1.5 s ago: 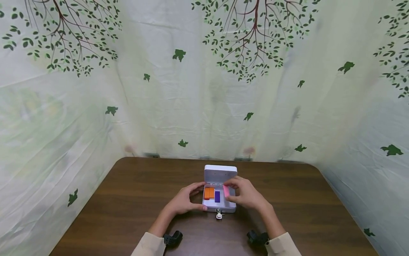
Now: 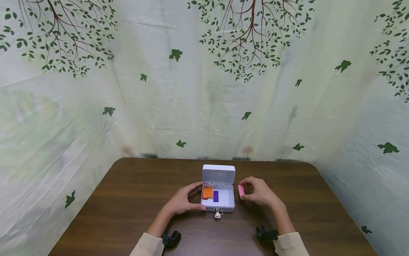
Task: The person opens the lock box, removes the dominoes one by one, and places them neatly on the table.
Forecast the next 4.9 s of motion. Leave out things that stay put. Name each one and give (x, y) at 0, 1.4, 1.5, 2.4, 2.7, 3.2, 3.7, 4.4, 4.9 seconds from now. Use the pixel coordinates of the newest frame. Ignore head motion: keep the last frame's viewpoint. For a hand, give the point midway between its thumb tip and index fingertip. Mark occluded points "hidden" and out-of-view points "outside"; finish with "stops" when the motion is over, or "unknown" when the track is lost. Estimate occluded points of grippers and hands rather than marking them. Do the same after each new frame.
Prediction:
right hand: (234, 192) (236, 197) (236, 197) (231, 188) (225, 189) (217, 189) (212, 192) (208, 196) (208, 198)

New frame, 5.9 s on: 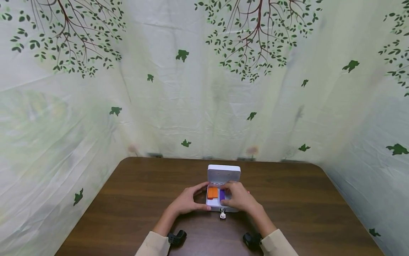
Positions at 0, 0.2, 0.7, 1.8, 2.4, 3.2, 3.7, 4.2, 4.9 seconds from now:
purple domino: (222, 195) (222, 195) (225, 194) (234, 192) (241, 191) (250, 193) (253, 194) stops
right hand: (214, 196) (214, 196) (217, 196) (227, 193) (235, 191) (242, 194) (246, 195) stops

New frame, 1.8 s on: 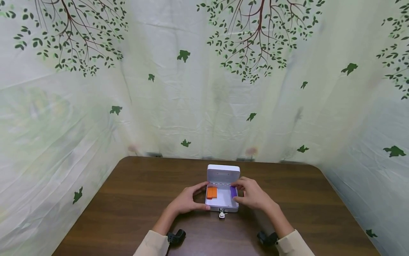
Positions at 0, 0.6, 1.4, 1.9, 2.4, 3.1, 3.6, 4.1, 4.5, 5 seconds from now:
purple domino: (233, 192) (241, 191) (249, 193) (253, 194) stops
right hand: (226, 193) (234, 191) (242, 194) (246, 195) (247, 197) (247, 198) (247, 197) (246, 194) (241, 192) (233, 190)

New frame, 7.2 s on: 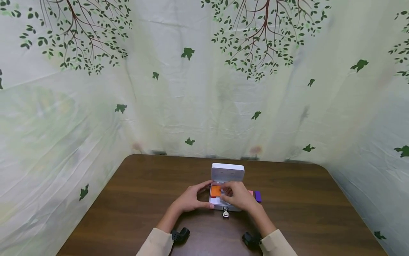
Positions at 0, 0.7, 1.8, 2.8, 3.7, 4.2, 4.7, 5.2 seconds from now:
orange domino: (218, 191) (219, 193) (221, 192) (223, 193) (231, 191) (235, 190) (242, 190) (249, 191)
right hand: (214, 194) (214, 196) (214, 193) (217, 194) (225, 192) (228, 191) (234, 191) (241, 192)

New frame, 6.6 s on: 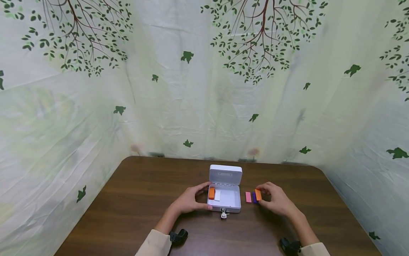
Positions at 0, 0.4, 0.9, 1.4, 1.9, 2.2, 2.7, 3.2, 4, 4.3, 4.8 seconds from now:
right hand: (251, 195) (255, 197) (256, 198) (257, 199) (256, 197) (254, 195) (251, 191) (243, 190) (229, 189) (223, 190) (216, 192)

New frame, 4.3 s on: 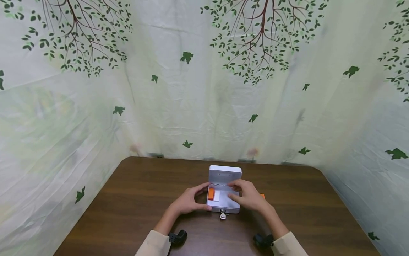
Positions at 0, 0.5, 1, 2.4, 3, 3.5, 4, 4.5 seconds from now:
white domino: (217, 196) (217, 196) (217, 196) (217, 196) (218, 196) (221, 196) (226, 195) (232, 193)
right hand: (222, 191) (216, 193) (212, 194) (211, 200) (212, 198) (214, 197) (219, 196) (225, 194)

